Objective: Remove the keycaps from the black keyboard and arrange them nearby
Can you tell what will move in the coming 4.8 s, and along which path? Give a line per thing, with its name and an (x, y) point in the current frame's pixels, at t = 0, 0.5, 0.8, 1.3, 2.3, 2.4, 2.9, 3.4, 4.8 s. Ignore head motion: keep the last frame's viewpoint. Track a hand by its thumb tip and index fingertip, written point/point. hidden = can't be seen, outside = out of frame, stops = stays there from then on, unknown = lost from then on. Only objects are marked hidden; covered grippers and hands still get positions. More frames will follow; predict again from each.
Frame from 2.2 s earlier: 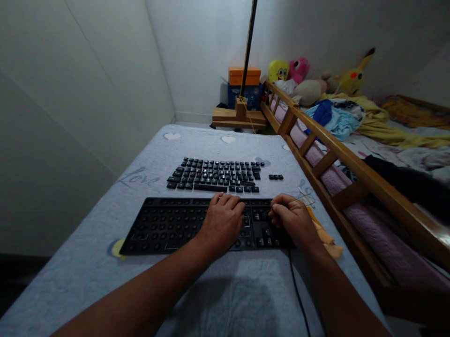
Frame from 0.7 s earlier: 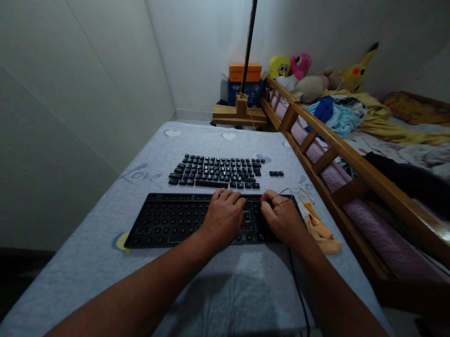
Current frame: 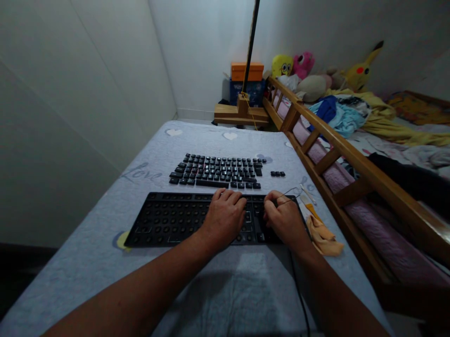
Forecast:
wire keycap puller with black handle: (274, 202) (270, 207) (272, 210) (271, 209) (273, 208) (272, 206) (271, 200) (265, 202) (269, 217)
right hand: (267, 202)/(264, 208) (261, 210)/(261, 210) (262, 214)/(262, 212) (260, 212)/(260, 212) (261, 211)/(262, 210) (261, 210)/(262, 210) (262, 208)/(262, 207) (264, 211)/(259, 210) (262, 215)/(259, 219)

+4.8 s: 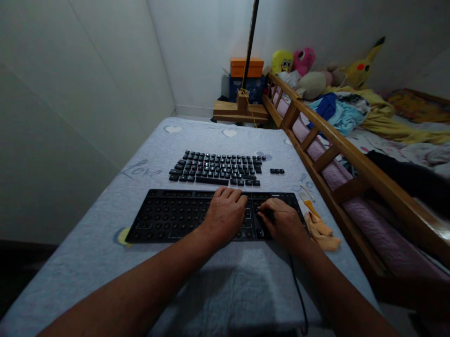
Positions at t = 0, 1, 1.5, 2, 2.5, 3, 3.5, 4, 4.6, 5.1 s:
wire keycap puller with black handle: (269, 213) (271, 193) (269, 201) (270, 200) (270, 202) (273, 204) (268, 205) (287, 177) (284, 175) (282, 175)
black keycap: (257, 210) (259, 204) (252, 205) (253, 205) (252, 205) (255, 205) (252, 203) (276, 177) stops
left hand: (244, 207)/(246, 205) (245, 207)/(246, 204) (250, 209)/(251, 206) (252, 212)/(251, 205) (253, 210)/(251, 207) (254, 208)/(252, 205) (252, 205)/(252, 202) (246, 207)/(249, 198) stops
right hand: (261, 212)/(259, 215) (260, 202)/(261, 199) (257, 206)/(256, 205) (259, 204)/(254, 204) (257, 203)/(253, 204) (267, 205)/(261, 211) (257, 207)/(250, 203) (279, 178)/(276, 176) stops

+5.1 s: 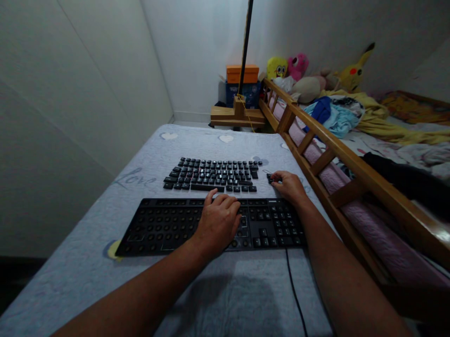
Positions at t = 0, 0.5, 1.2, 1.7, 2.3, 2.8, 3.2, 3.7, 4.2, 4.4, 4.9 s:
wire keycap puller with black handle: (279, 180) (279, 180) (298, 196) (278, 217) (279, 219) (278, 216) (277, 217) (277, 214) (276, 211) (275, 205) (275, 202)
left hand: (240, 214)/(242, 209) (241, 215)/(241, 209) (241, 215)/(242, 210) (240, 215)/(242, 211) (241, 215)/(242, 212) (241, 216)/(242, 212) (241, 216)/(242, 211) (240, 215)/(242, 210) (256, 223)/(256, 215) stops
right hand: (273, 183)/(270, 179) (273, 183)/(269, 179) (298, 185)/(286, 192) (265, 219)/(266, 220) (269, 217)/(269, 224) (267, 217)/(268, 220) (269, 221)/(267, 218) (267, 217)/(265, 215) (265, 214)/(265, 213) (265, 212)/(265, 210) (264, 209)/(265, 206)

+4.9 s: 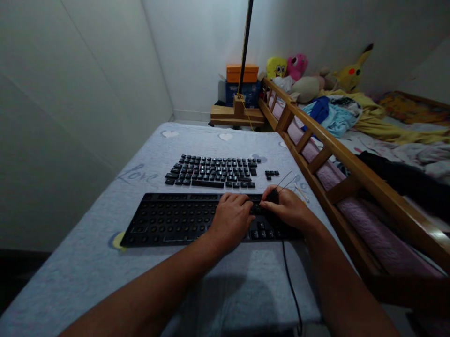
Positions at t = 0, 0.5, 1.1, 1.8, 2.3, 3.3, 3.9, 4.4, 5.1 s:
wire keycap puller with black handle: (273, 197) (270, 202) (270, 206) (285, 178) (284, 177) (314, 177) (305, 193) stops
black keycap: (259, 206) (256, 206) (255, 206) (277, 176) stops
right hand: (262, 203)/(263, 200) (261, 206)/(260, 206) (260, 209)/(253, 205) (279, 178)/(276, 175) (277, 179)/(274, 176) (316, 169)/(300, 170) (312, 181)/(295, 182) stops

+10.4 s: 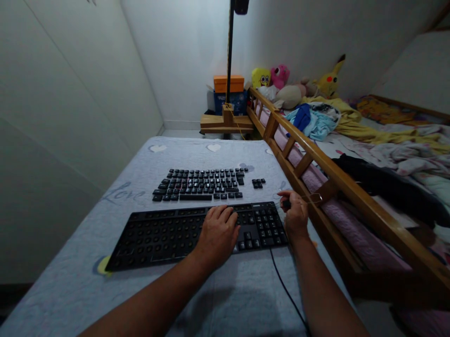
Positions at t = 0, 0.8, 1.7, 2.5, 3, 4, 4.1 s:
wire keycap puller with black handle: (287, 204) (287, 204) (288, 205) (287, 206) (287, 205) (277, 205) (278, 206)
right hand: (293, 192)/(279, 195) (292, 193)/(279, 196) (293, 193)/(278, 196) (293, 193)/(279, 196) (293, 193)/(279, 195) (277, 195)/(269, 202) (265, 203)/(265, 210)

